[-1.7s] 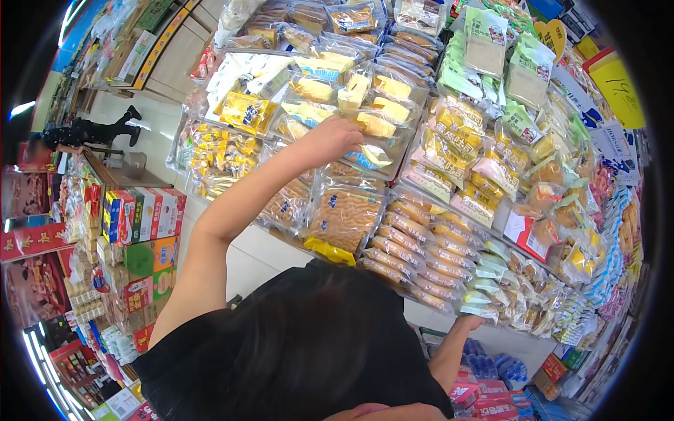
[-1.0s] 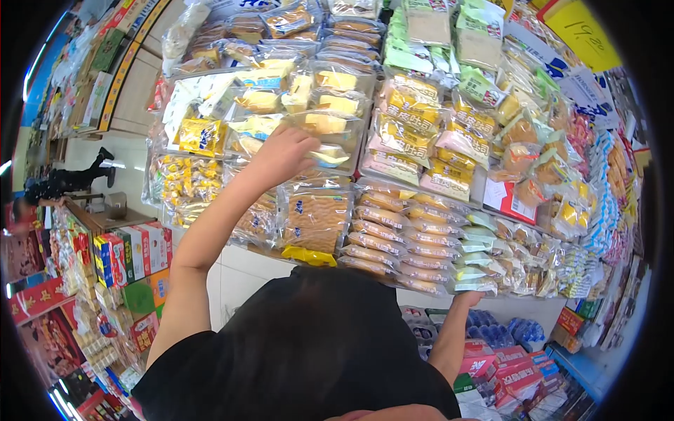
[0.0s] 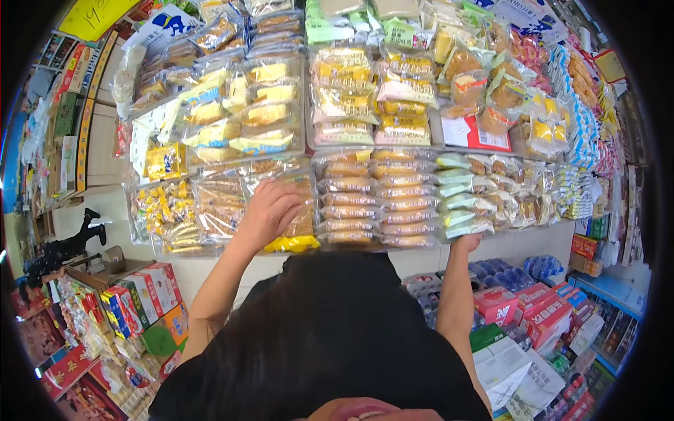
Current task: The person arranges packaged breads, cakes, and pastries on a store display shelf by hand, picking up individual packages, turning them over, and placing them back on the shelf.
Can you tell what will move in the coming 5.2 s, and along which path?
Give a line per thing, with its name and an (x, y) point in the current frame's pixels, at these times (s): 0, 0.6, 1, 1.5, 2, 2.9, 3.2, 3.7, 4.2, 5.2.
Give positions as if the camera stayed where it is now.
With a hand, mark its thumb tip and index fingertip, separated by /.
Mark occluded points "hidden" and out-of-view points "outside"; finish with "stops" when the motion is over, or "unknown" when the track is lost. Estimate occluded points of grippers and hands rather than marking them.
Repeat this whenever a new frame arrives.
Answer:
left hand: (298, 208)/(298, 201) (308, 241)/(307, 234) (346, 255)/(339, 250) (352, 277)/(340, 290) (352, 290)/(344, 303) (349, 293)/(341, 302) (353, 293)/(344, 304) (350, 291)/(341, 305) (312, 305)/(307, 320) (136, 375)/(139, 372)
right hand: (479, 225)/(471, 226) (478, 223)/(471, 223) (480, 227)/(470, 223) (460, 245)/(461, 257) (487, 308)/(497, 301) outside outside outside (614, 297)/(623, 282) unknown

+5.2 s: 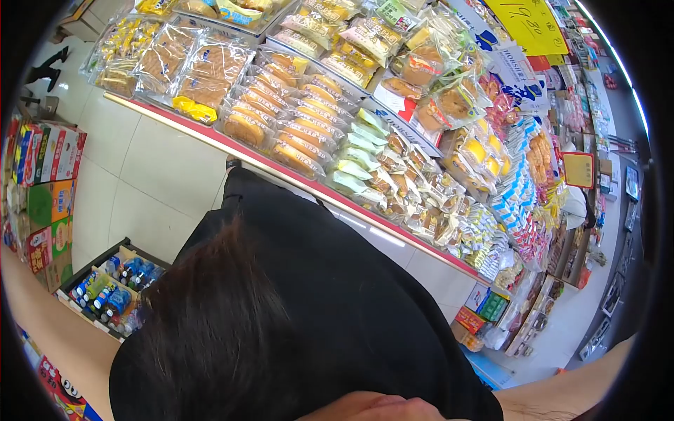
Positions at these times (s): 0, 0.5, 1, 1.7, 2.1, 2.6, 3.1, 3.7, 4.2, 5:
round cake in clear pack with red label: (419, 68) (419, 68) (419, 68) (419, 68) (419, 68) (419, 68) (419, 68) (418, 73) (409, 108) (400, 104)
round cake in clear pack with red label: (432, 114) (432, 114) (432, 114) (432, 114) (432, 114) (432, 114) (432, 114) (426, 118) (432, 127) (433, 125)
ring bread in clear and pale green pack: (427, 45) (427, 45) (427, 45) (427, 45) (427, 45) (427, 45) (427, 45) (427, 45) (427, 45) (433, 63)

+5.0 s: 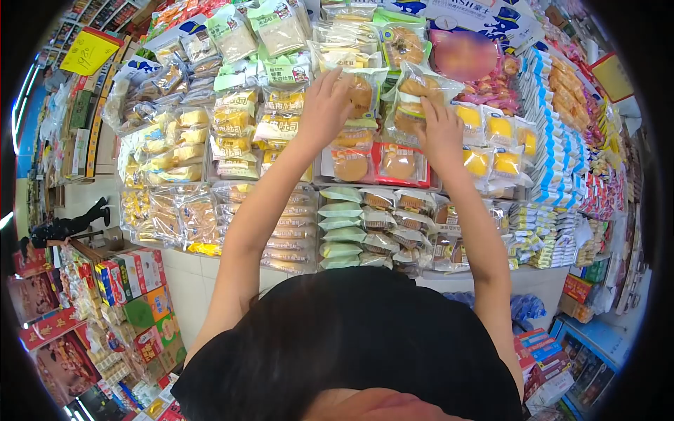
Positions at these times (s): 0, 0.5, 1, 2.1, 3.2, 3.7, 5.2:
ring bread in clear and pale green pack: (354, 95) (359, 110) (349, 127) (351, 115) hidden (348, 114) (345, 117)
ring bread in clear and pale green pack: (413, 117) (410, 139) (409, 137) (398, 124) stops
ring bread in clear and pale green pack: (403, 47) (403, 47) (403, 47) (401, 47) (443, 65) (412, 51) (423, 132)
left hand: (350, 108)/(352, 80) (352, 127)/(357, 106) (331, 145)/(331, 135) (341, 125)/(343, 107) unknown
right hand: (420, 126)/(425, 98) (420, 157)/(420, 131) (430, 151)/(425, 129) (409, 46)/(423, 37) (468, 77)/(466, 72) (440, 55)/(440, 54) (455, 128)/(453, 130)

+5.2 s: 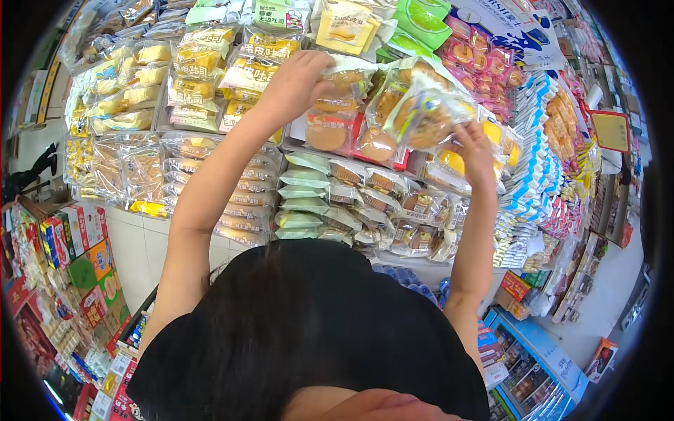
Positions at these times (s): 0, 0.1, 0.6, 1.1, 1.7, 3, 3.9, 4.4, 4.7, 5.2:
round cake in clear pack with red label: (326, 132) (326, 132) (326, 132) (326, 132) (323, 127) hidden (333, 101) stops
ring bread in clear and pale green pack: (342, 80) (342, 79) (352, 99) (290, 71) (256, 87) (309, 114) (328, 131) (328, 125) (325, 122) (324, 119)
ring bread in clear and pale green pack: (427, 120) (409, 133) (403, 146) (401, 141) stops
left hand: (329, 83)/(331, 64) (328, 81)/(331, 62) (332, 97)/(333, 75) (265, 75)/(256, 55) (227, 99)/(216, 83) (284, 119)/(281, 98) (315, 141)/(324, 120) (338, 152)/(348, 130) (340, 156)/(347, 141) unknown
right hand: (458, 124)/(453, 126) (440, 133)/(437, 137) (432, 144)/(429, 147) (366, 136)/(371, 114) (327, 142)/(318, 97) (352, 110)/(336, 85) (400, 88)/(400, 77) (422, 112)/(428, 99) (440, 81)/(451, 65) (430, 32)/(443, 16)

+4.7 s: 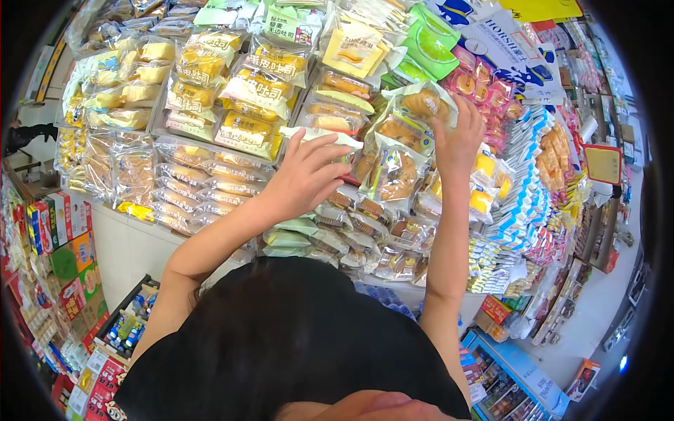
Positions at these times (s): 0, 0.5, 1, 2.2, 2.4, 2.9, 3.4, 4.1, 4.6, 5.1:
ring bread in clear and pale green pack: (424, 104) (424, 104) (424, 104) (424, 104) (424, 104) (424, 104) (424, 104) (424, 104) (434, 86) (414, 70)
bright green snack pack with lime picture: (431, 45) (432, 42) (428, 33) (441, 12) (449, 16) stops
right hand: (443, 115)/(456, 101) (437, 62)/(452, 46) (417, 67)/(433, 44) (438, 30)/(454, 12) (412, 78)/(419, 64) (405, 91)/(413, 73) (429, 55)/(436, 40) (437, 101)/(441, 76) (446, 104)/(451, 75) (425, 80)/(429, 52)

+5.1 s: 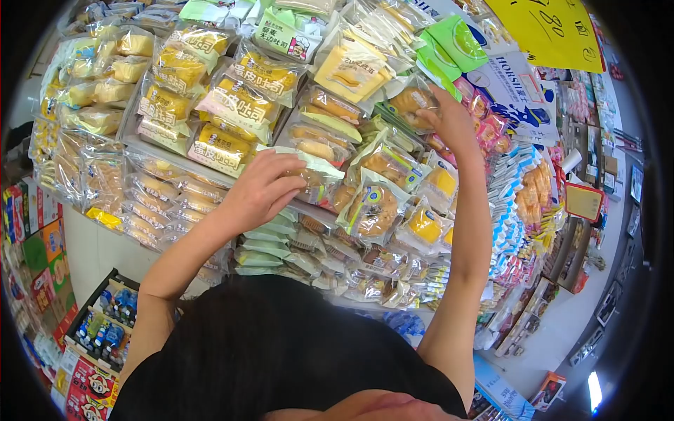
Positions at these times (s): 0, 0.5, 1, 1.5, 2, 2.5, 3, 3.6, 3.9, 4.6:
ring bread in clear and pale green pack: (390, 165) (390, 165) (386, 173) (409, 133) (412, 127) (409, 132) stops
ring bread in clear and pale green pack: (375, 209) (375, 209) (375, 209) (375, 209) (375, 209) (376, 204) (386, 195) (413, 167) (392, 163) (381, 180)
right hand: (422, 114)/(433, 84) (415, 154)/(425, 133) (398, 191)/(408, 165) (425, 141)/(437, 119) (426, 134)/(438, 113) (357, 231)/(372, 184) (402, 206)/(406, 196) (423, 188)/(429, 186) (370, 187)/(375, 176) (395, 181)/(413, 159)

